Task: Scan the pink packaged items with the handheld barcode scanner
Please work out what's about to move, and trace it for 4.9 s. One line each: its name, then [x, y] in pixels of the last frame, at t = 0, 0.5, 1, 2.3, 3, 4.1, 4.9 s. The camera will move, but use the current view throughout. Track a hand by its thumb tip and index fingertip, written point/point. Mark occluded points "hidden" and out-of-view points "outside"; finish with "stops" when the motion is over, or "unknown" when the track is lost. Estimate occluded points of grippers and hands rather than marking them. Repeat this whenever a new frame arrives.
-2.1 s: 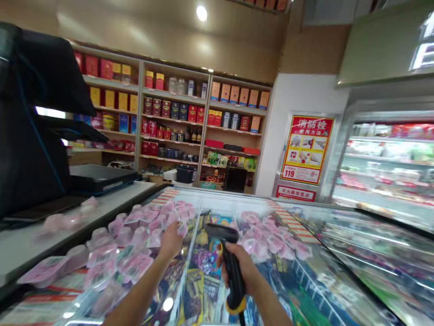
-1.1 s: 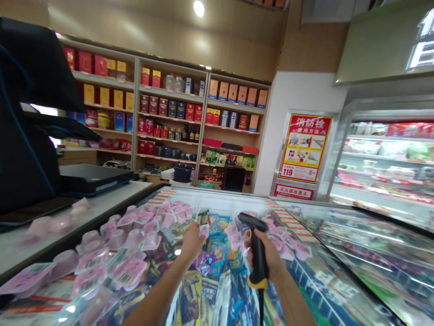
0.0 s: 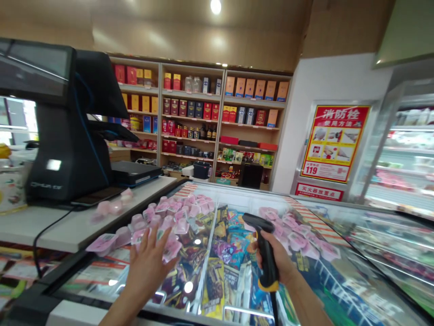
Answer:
black and yellow barcode scanner: [265, 252] [264, 256] [262, 256] [263, 266] [266, 260] [264, 258] [257, 263]
pink jelly cup: [172, 249] [192, 233] [192, 233] [206, 229] [221, 223] hidden hidden
pink jelly cup: [102, 244] [102, 244] [137, 229] hidden hidden hidden hidden
pink jelly cup: hidden hidden hidden hidden hidden [199, 214] [212, 222]
left hand: [176, 251]/[173, 227] [190, 235]/[183, 214] [148, 226]/[142, 220] [203, 236]/[207, 224] [219, 226]/[218, 219] [199, 224]/[198, 216] [210, 219]/[208, 220]
right hand: [262, 231]/[256, 236] [259, 236]/[253, 241] [257, 236]/[252, 242] [259, 239]/[249, 246] [262, 235]/[253, 242] [260, 236]/[251, 240] [254, 239]/[242, 251]

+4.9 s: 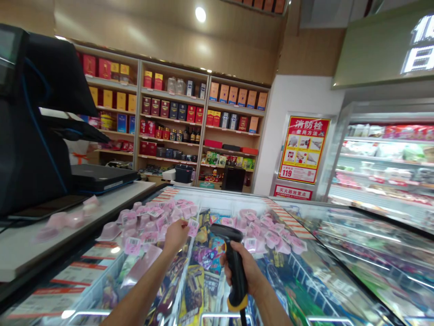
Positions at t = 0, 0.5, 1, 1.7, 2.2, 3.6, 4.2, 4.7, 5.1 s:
black and yellow barcode scanner: [235, 265] [235, 255] [244, 243] [215, 265] [220, 269] [230, 262] [217, 271] [224, 271] [218, 278]
pink jelly cup: [192, 228] [205, 228] [227, 226] hidden hidden hidden hidden hidden hidden
pink jelly cup: hidden hidden hidden [159, 251] [181, 227] hidden hidden hidden hidden
pink jelly cup: hidden hidden hidden hidden hidden [162, 238] [167, 248] [185, 241] [185, 234]
left hand: [189, 225]/[187, 226] [204, 229]/[201, 228] [224, 230]/[221, 227] [155, 251]/[153, 247] [177, 233]/[179, 217] [166, 247]/[168, 238] [167, 255]/[172, 239] [184, 250]/[186, 241] [185, 238]/[183, 221]
right hand: [232, 241]/[221, 255] [234, 233]/[227, 240] [244, 226]/[239, 231] [210, 242]/[204, 251] [218, 243]/[209, 251] [227, 238]/[221, 245] [215, 246]/[208, 254] [222, 245]/[214, 253] [216, 249]/[207, 260]

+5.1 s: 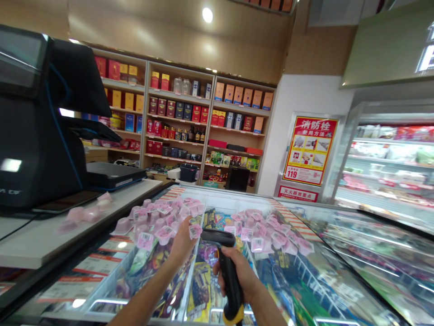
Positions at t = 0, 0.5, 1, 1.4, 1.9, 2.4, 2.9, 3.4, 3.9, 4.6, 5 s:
black and yellow barcode scanner: [228, 273] [252, 248] [255, 248] [251, 251] [232, 258] [236, 257] [257, 248] [253, 250] [228, 261] [228, 262] [254, 247]
pink jelly cup: [195, 231] [208, 231] [237, 226] [232, 225] hidden hidden hidden hidden hidden hidden hidden
pink jelly cup: hidden hidden hidden hidden [187, 223] [198, 214] [223, 232] [235, 233] hidden hidden hidden
pink jelly cup: hidden hidden hidden hidden hidden hidden hidden hidden [168, 232] [195, 221] [216, 228]
left hand: [194, 235]/[192, 218] [208, 237]/[204, 228] [232, 238]/[231, 225] [208, 230]/[210, 217] [185, 220]/[188, 219] [193, 210]/[195, 211] [221, 225]/[220, 224] [223, 233]/[226, 220] [164, 238]/[168, 226] [191, 225]/[193, 210] [216, 234]/[212, 227]
right hand: [225, 246]/[216, 256] [249, 229]/[245, 235] [254, 228]/[248, 234] [250, 231]/[244, 237] [230, 235]/[223, 242] [236, 234]/[228, 241] [257, 229]/[250, 234] [251, 230]/[245, 236] [225, 239]/[219, 246] [224, 238]/[218, 245] [251, 227]/[246, 234]

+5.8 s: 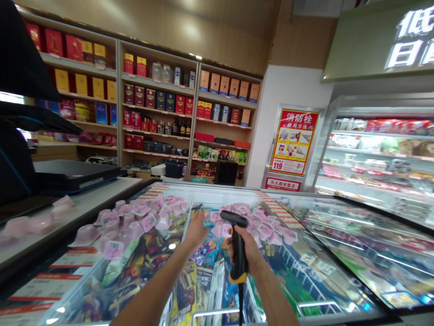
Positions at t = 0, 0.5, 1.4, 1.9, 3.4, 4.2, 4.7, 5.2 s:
black and yellow barcode scanner: [238, 246] [223, 251] [229, 252] [245, 245] [196, 269] [221, 273] [231, 251] [232, 248]
pink jelly cup: hidden hidden [181, 218] [207, 225] hidden hidden hidden hidden
pink jelly cup: [113, 250] [113, 250] [113, 250] [113, 250] [120, 251] [188, 229] [193, 231] [213, 224]
right hand: [236, 226]/[230, 232] [221, 230]/[214, 237] [226, 231]/[220, 237] [242, 225]/[239, 231] [192, 245]/[188, 252] [214, 243]/[208, 252] [228, 228]/[223, 235] [231, 226]/[225, 233]

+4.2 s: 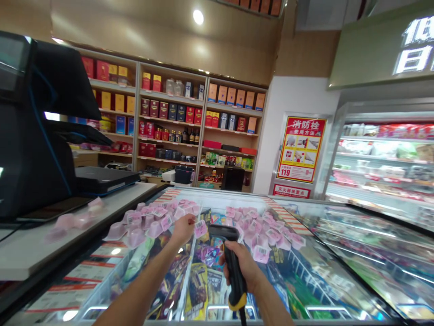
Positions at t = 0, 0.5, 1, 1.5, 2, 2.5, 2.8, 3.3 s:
black and yellow barcode scanner: [233, 266] [241, 249] [242, 246] [225, 251] [220, 258] [232, 252] [242, 248] [234, 251]
pink jelly cup: [201, 229] [205, 231] [223, 226] hidden hidden hidden hidden hidden
pink jelly cup: hidden hidden hidden hidden [186, 223] [206, 228] [218, 232] hidden
left hand: [197, 220]/[195, 220] [205, 224]/[203, 223] [223, 229]/[222, 223] [164, 220]/[169, 217] [186, 223]/[184, 222] unknown
right hand: [226, 240]/[221, 249] [238, 228]/[233, 235] [241, 227]/[235, 233] [224, 230]/[218, 237] [217, 235]/[210, 244] [230, 230]/[224, 238] [241, 228]/[235, 234] [232, 230]/[227, 237]

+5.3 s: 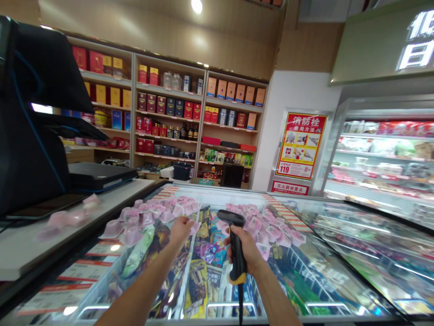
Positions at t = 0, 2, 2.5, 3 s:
black and yellow barcode scanner: [236, 246] [235, 250] [241, 244] [232, 228]
right hand: [233, 225]/[228, 232] [232, 229]/[227, 235] [239, 224]/[233, 230] [231, 212]/[225, 218]

